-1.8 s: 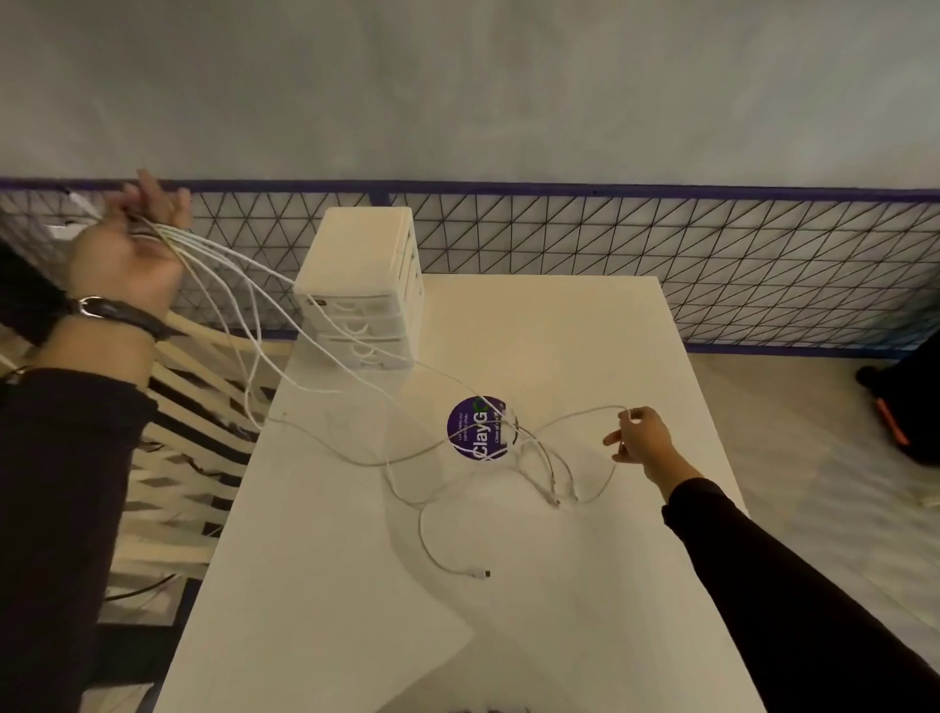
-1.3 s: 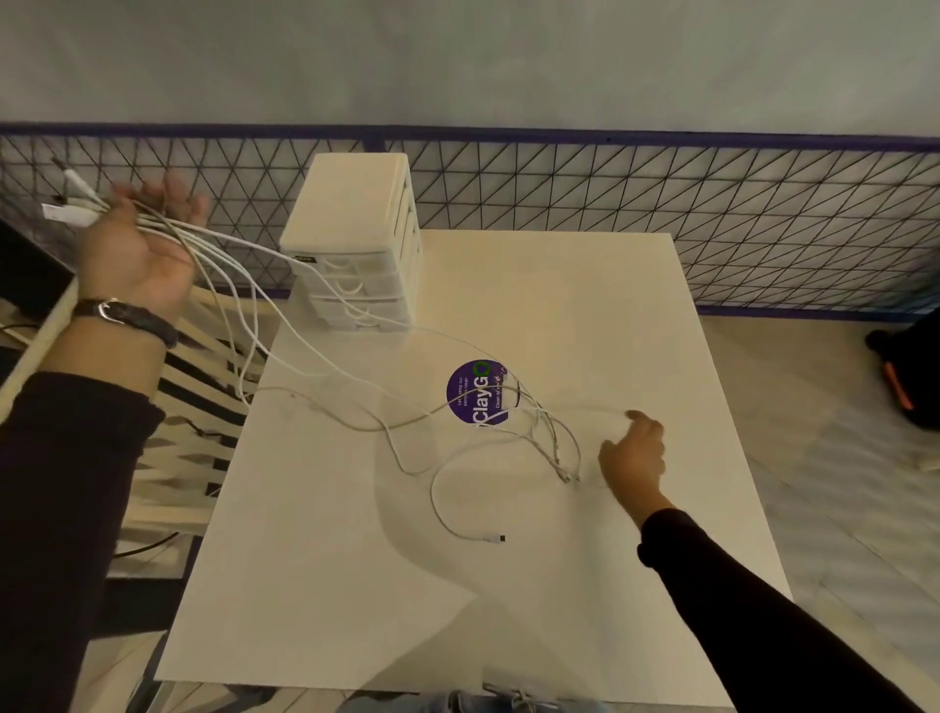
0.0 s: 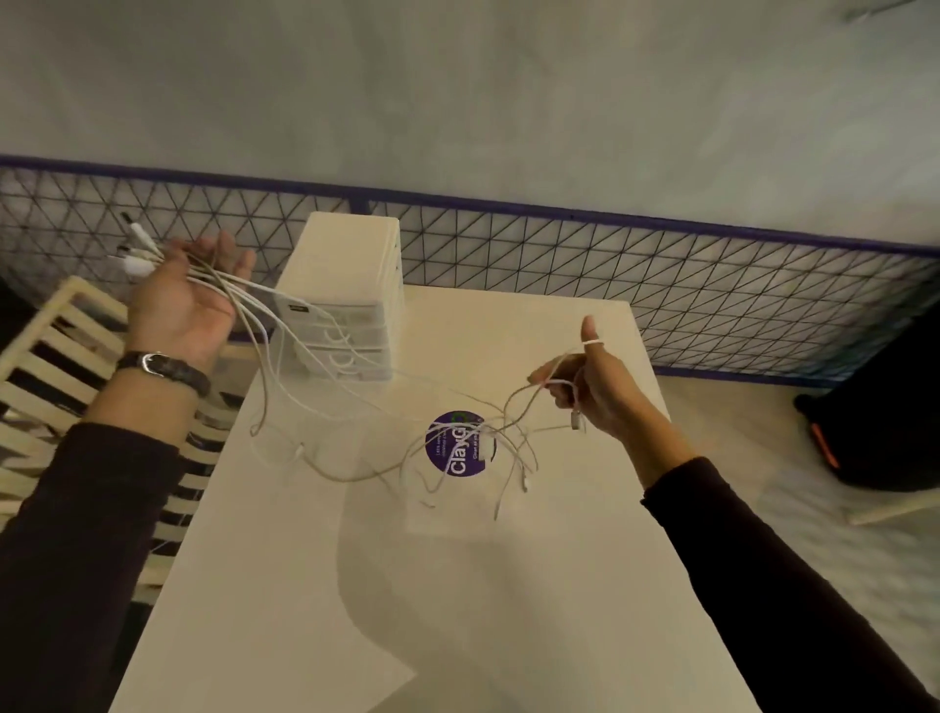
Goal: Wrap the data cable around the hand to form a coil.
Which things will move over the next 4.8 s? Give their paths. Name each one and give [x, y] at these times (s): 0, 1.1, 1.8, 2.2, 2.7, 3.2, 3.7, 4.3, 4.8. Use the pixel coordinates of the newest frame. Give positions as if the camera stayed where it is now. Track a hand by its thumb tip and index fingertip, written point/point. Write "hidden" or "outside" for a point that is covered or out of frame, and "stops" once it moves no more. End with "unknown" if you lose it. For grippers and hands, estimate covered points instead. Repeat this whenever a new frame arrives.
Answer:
bunch of white data cables: [352, 394] [353, 372] [329, 407] [306, 433] [299, 464] [328, 482] [317, 481] [307, 471] [365, 338]
left hand: [186, 246]/[193, 240] [172, 265]/[177, 259] [172, 256]/[172, 248] [220, 324]/[227, 322] [187, 386]/[199, 379] [196, 392]/[206, 385] [133, 379]/[144, 373] [121, 367]/[121, 366] [341, 223]/[371, 223]
right hand: [591, 316]/[538, 377] [724, 242]/[642, 293] [560, 571]/[574, 568] [456, 430]/[434, 416] [430, 520]/[429, 511] [370, 610]/[380, 580] [444, 703]/[471, 666] [583, 598]/[575, 580] [458, 339]/[443, 354]

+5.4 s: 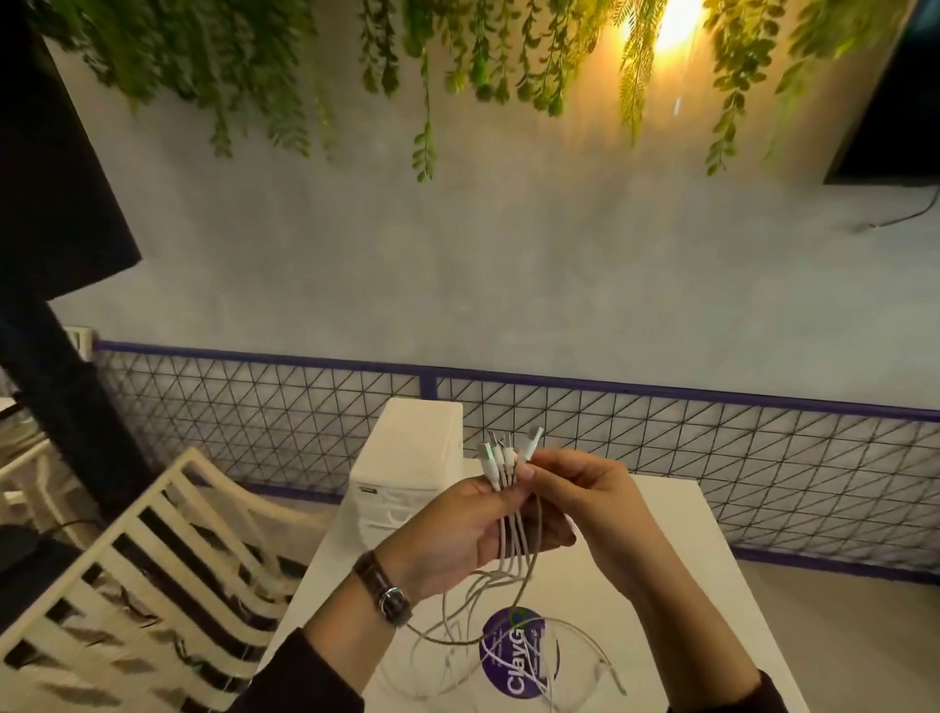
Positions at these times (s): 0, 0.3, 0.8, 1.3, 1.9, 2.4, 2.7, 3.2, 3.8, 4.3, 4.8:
bunch of white data cables: [510, 551] [519, 557] [521, 561] [517, 564] [518, 587] [516, 605] [520, 622] [509, 614] [518, 619] [508, 581] [475, 531]
left hand: [530, 480]/[567, 491] [540, 498]/[553, 498] [537, 495]/[555, 511] [536, 494]/[566, 508] [532, 495]/[563, 475] [546, 517]/[580, 515] [536, 511]/[583, 527] [500, 487]/[563, 497] [479, 449]/[489, 469] [412, 394]/[456, 392] [465, 388]/[536, 417]
right hand: [523, 473]/[505, 460] [538, 484]/[527, 445] [527, 481]/[518, 416] [513, 462]/[481, 436] [510, 548]/[492, 564] [499, 571]/[478, 583] [494, 592]/[478, 611] [499, 614]/[485, 634] [508, 619]/[502, 648] [532, 628]/[523, 656] [462, 530]/[433, 540]

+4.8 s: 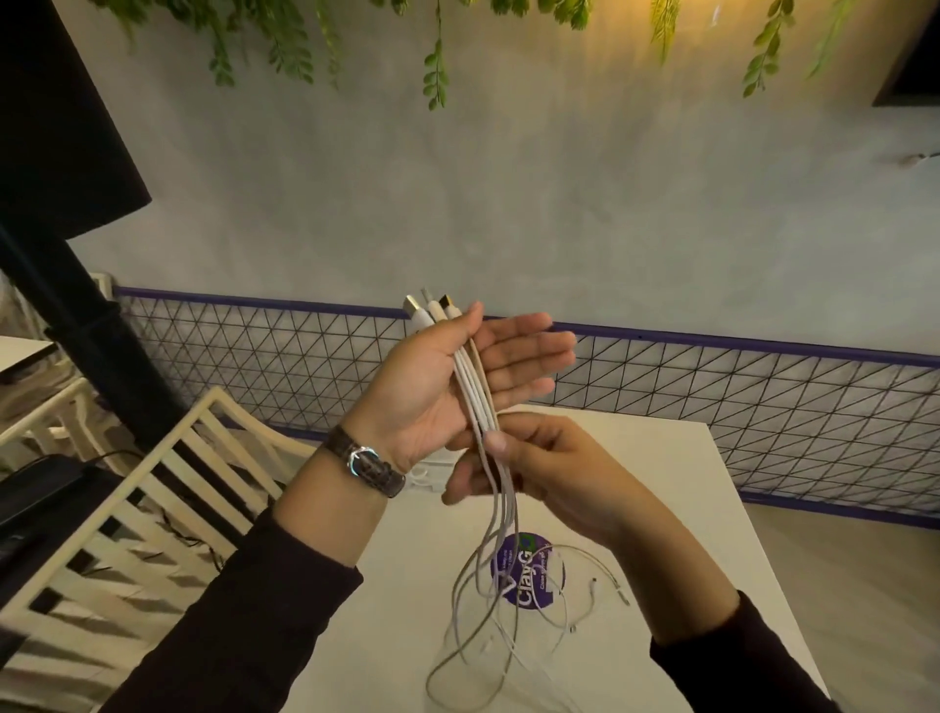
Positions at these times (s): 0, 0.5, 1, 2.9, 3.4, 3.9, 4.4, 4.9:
bunch of white data cables: [489, 441] [474, 466] [511, 554] [478, 436] [479, 437] [492, 438] [559, 419] [526, 455]
left hand: [480, 308]/[551, 334] [452, 307]/[525, 319] [610, 660]/[618, 697] unknown
right hand: [477, 438]/[449, 449] [481, 514]/[470, 528] [517, 481]/[502, 475] [479, 471]/[499, 452] [460, 414]/[468, 413] [483, 441]/[468, 461] [591, 425]/[567, 449] [529, 463]/[505, 478]

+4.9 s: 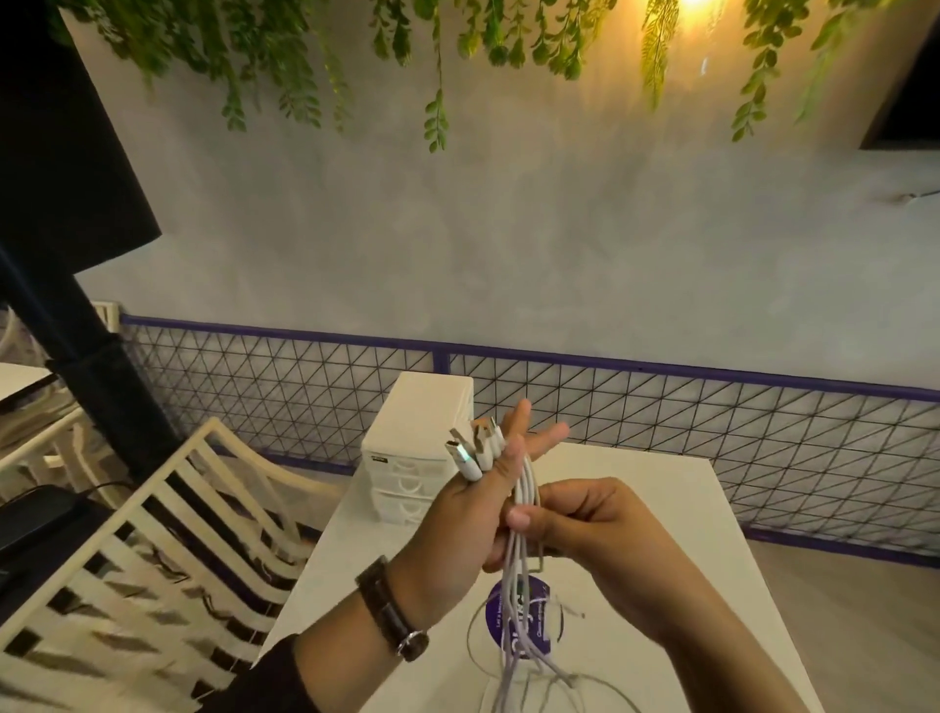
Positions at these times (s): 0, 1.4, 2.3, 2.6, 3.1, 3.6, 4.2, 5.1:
bunch of white data cables: [511, 507] [496, 480] [474, 326] [435, 337] [500, 457] [500, 551] [480, 530] [507, 624]
left hand: [523, 433]/[554, 406] [507, 404]/[555, 398] [450, 214]/[497, 197] [404, 226]/[453, 209] [512, 377]/[565, 382] [521, 459]/[569, 486] [478, 444]/[520, 440] [546, 701]/outside
right hand: [512, 517]/[488, 531] [486, 495]/[480, 487] [490, 419]/[497, 407] [514, 511]/[524, 503] [479, 484]/[459, 489] [473, 565]/[459, 653] [489, 550]/[471, 582] [525, 521]/[509, 503]

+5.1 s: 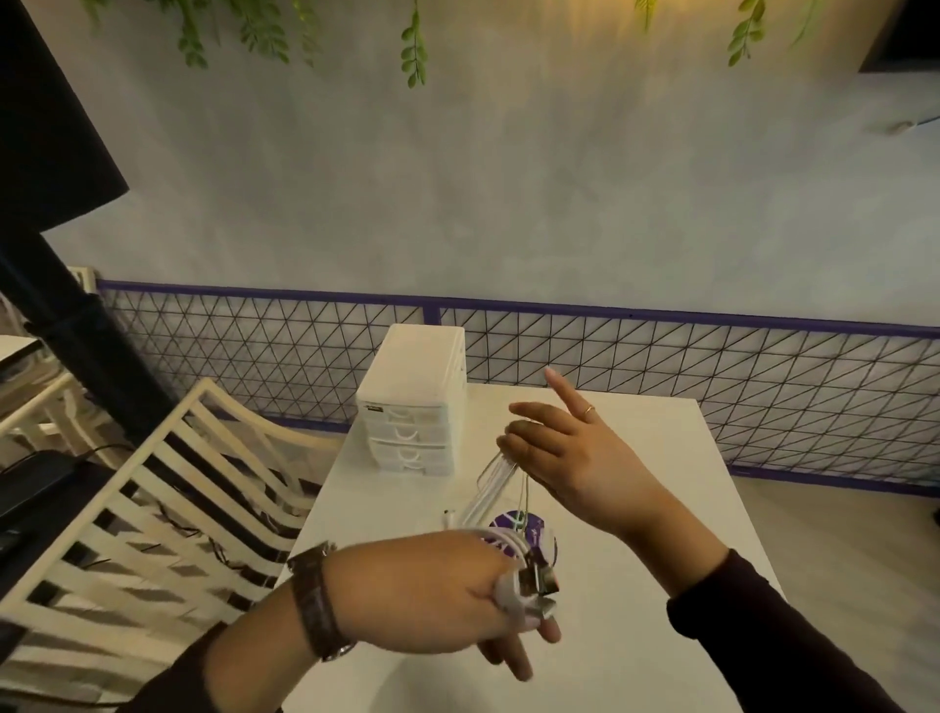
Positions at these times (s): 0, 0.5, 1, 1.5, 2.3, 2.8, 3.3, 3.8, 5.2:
bunch of white data cables: [504, 541] [449, 460] [451, 464] [456, 429] [453, 432] [463, 448] [455, 476] [454, 456] [503, 562]
left hand: [541, 599]/[549, 624] [425, 460]/[422, 413] [455, 451]/[435, 385] [498, 422]/[472, 345] [444, 380]/[481, 386] [459, 390]/[498, 377] [458, 400]/[464, 399] [462, 363]/[476, 367] [529, 629]/[495, 661]
right hand: [519, 452]/[503, 436] [487, 469]/[481, 447] [496, 470]/[501, 467] [521, 420]/[502, 414] [489, 470]/[490, 407] [502, 465]/[496, 412] [466, 514]/[483, 519] [464, 504]/[448, 516] [525, 449]/[511, 435]

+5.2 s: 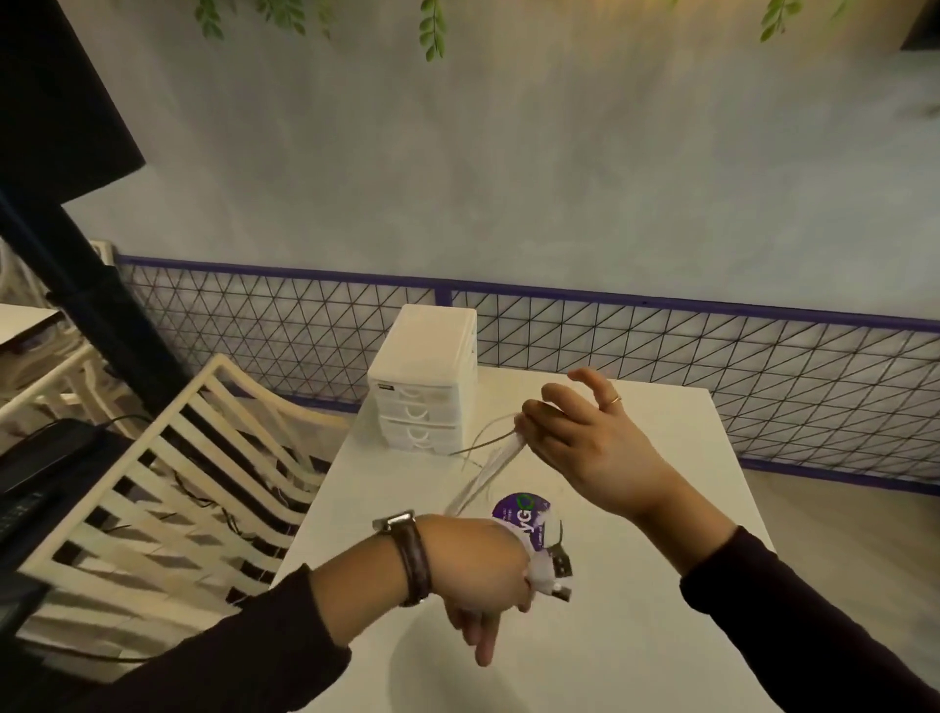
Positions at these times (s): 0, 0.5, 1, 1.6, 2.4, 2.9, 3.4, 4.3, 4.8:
bunch of white data cables: [511, 537] [461, 452] [473, 427] [477, 413] [480, 438] [495, 451] [492, 446] [500, 402] [480, 294]
left hand: [535, 602]/[500, 631] [471, 487]/[444, 456] [473, 443]/[476, 448] [507, 380]/[505, 339] [492, 390]/[512, 376] [494, 391]/[548, 377] [487, 378]/[536, 369] [529, 340]/[578, 368] [477, 201]/[527, 212]
right hand: [536, 428]/[522, 413] [506, 462]/[514, 456] [533, 426]/[508, 388] [527, 416]/[515, 377] [510, 443]/[513, 443] [517, 437]/[507, 449] [517, 462]/[517, 468] [499, 448]/[480, 435] [491, 365]/[483, 364]

